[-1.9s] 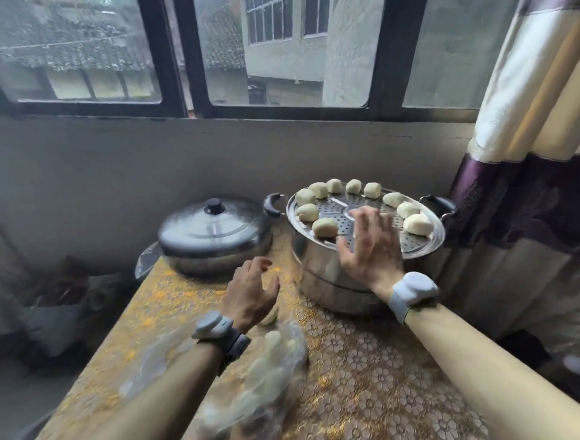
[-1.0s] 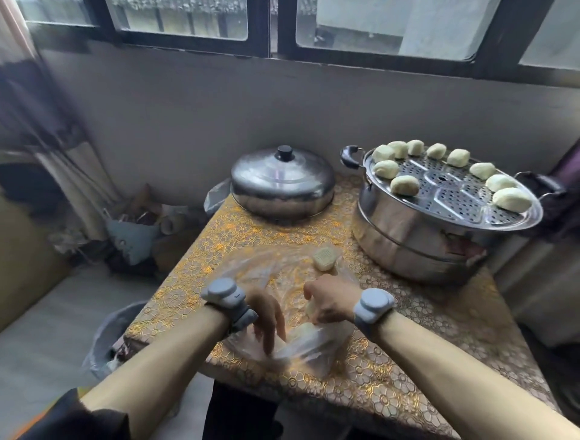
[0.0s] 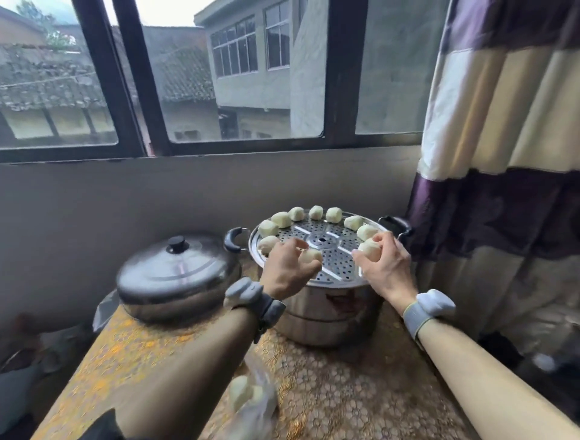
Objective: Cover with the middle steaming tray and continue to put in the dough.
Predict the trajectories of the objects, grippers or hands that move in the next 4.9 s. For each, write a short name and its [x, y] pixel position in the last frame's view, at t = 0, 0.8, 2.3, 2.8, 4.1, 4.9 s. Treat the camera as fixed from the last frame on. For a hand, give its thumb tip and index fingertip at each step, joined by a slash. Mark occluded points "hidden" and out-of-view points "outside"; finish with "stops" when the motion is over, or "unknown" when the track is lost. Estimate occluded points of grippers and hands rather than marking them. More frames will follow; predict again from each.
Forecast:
pale dough bun: [310, 257] [318, 269] [312, 261] [310, 265] stops
pale dough bun: [370, 249] [363, 264] [351, 265] stops
left hand: [318, 257]/[307, 246] [337, 281]/[314, 257] [272, 308]/[283, 265] [275, 313]/[287, 269] outside [204, 327]/[212, 335]
right hand: [353, 253]/[372, 245] [353, 267]/[373, 256] [312, 275]/[311, 250] [308, 270]/[321, 252] outside/[199, 438] [219, 353]/[221, 327]

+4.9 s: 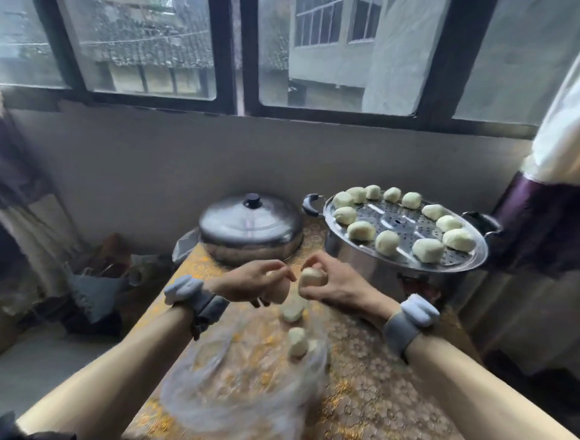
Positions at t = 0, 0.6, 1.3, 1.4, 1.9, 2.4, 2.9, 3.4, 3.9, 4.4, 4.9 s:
pale dough bun: [277, 290] [411, 203] [417, 226] stops
pale dough bun: [313, 279] [443, 211] [436, 218] [438, 213] [436, 221] [428, 222] stops
pale dough bun: [292, 310] [292, 310] [292, 310] [292, 310] [292, 310] [292, 310] [292, 310] [292, 310] [293, 303] [296, 304] [281, 370]
pale dough bun: [297, 341] [297, 341] [297, 341] [297, 341] [297, 341] [297, 341] [297, 341] [297, 341] [307, 329] [316, 318] [342, 255]
left hand: [289, 270]/[293, 279] [424, 214]/[409, 198] [427, 235]/[416, 220] [429, 234]/[416, 219] [428, 233]/[414, 218] [415, 241]/[414, 221] [409, 221]/[401, 204] [281, 276]/[286, 280] [284, 326]/[296, 302] [301, 317]/[301, 295] [296, 339]/[303, 338]
right hand: [301, 294]/[303, 274] [436, 217]/[442, 204] [438, 224]/[436, 210] [437, 222]/[441, 207] [442, 227]/[441, 211] [444, 232]/[433, 205] [447, 216]/[437, 199] [314, 283]/[307, 277] [297, 336]/[294, 320] [311, 331]/[316, 307] [334, 271]/[338, 245]

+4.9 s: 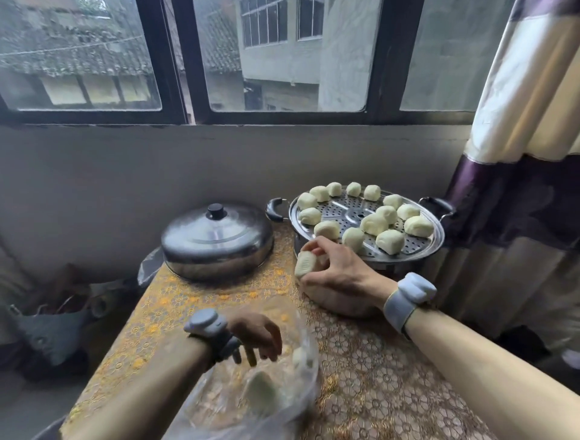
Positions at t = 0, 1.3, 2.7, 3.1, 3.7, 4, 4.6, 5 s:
pale dough bun: [261, 392] [341, 180] [330, 205] stops
pale dough bun: [306, 264] [363, 190] [347, 199] stops
pale dough bun: hidden hidden hidden hidden [300, 369] [285, 283] [354, 211] [348, 221]
pale dough bun: [303, 359] hidden hidden [309, 364] [305, 331] [316, 266] [376, 191] [366, 206]
left hand: [272, 355]/[280, 353] [342, 191]/[337, 192] [267, 388]/[282, 376] [301, 410]/[305, 394] [302, 382]/[300, 380] [296, 303]/[285, 285] [358, 215]/[354, 194] [357, 223]/[353, 207]
right hand: [301, 282]/[301, 254] [361, 196]/[363, 182] [295, 353]/[297, 349] [303, 368]/[315, 353] [305, 348]/[304, 323] [312, 278]/[319, 264] [377, 193]/[379, 185] [369, 202]/[364, 196]

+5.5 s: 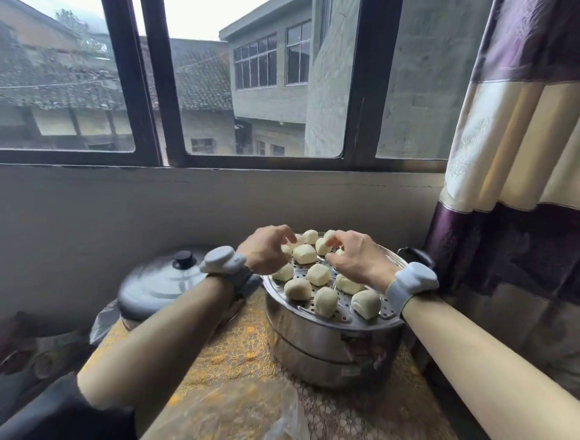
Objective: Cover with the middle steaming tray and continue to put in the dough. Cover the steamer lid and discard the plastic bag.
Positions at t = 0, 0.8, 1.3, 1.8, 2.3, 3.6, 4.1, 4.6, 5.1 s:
domed steel steamer lid: [168, 283] [168, 283] [174, 291] [165, 291] [113, 231] [335, 253] [332, 259] [335, 256] [346, 252]
left hand: [290, 254]/[296, 241] [140, 328]/[137, 319] [195, 268]/[188, 254] [170, 264]/[178, 253] [127, 201]/[131, 183] [352, 228]/[362, 220] [375, 253]/[368, 247] [378, 279]/[366, 252] [249, 364]/[245, 335]
right hand: [329, 255]/[326, 246] [186, 364]/[194, 347] [215, 352]/[227, 328] [215, 366]/[230, 330] [196, 309]/[211, 291] [422, 292]/[433, 271] [395, 279]/[423, 263] [401, 283]/[425, 271] [301, 362]/[307, 340]

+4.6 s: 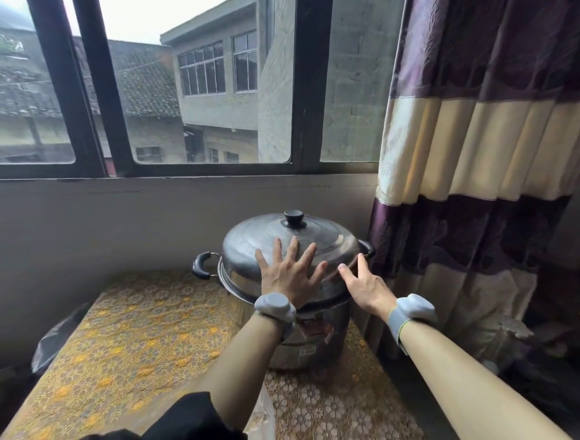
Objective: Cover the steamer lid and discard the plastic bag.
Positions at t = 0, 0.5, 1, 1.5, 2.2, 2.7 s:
clear plastic bag: [258, 415] [258, 415] outside outside outside outside
left hand: [322, 262]/[313, 242] [215, 350]/[210, 327] outside outside outside outside
right hand: [342, 265]/[361, 253] [262, 339]/[266, 321] outside/[214, 406] outside outside outside

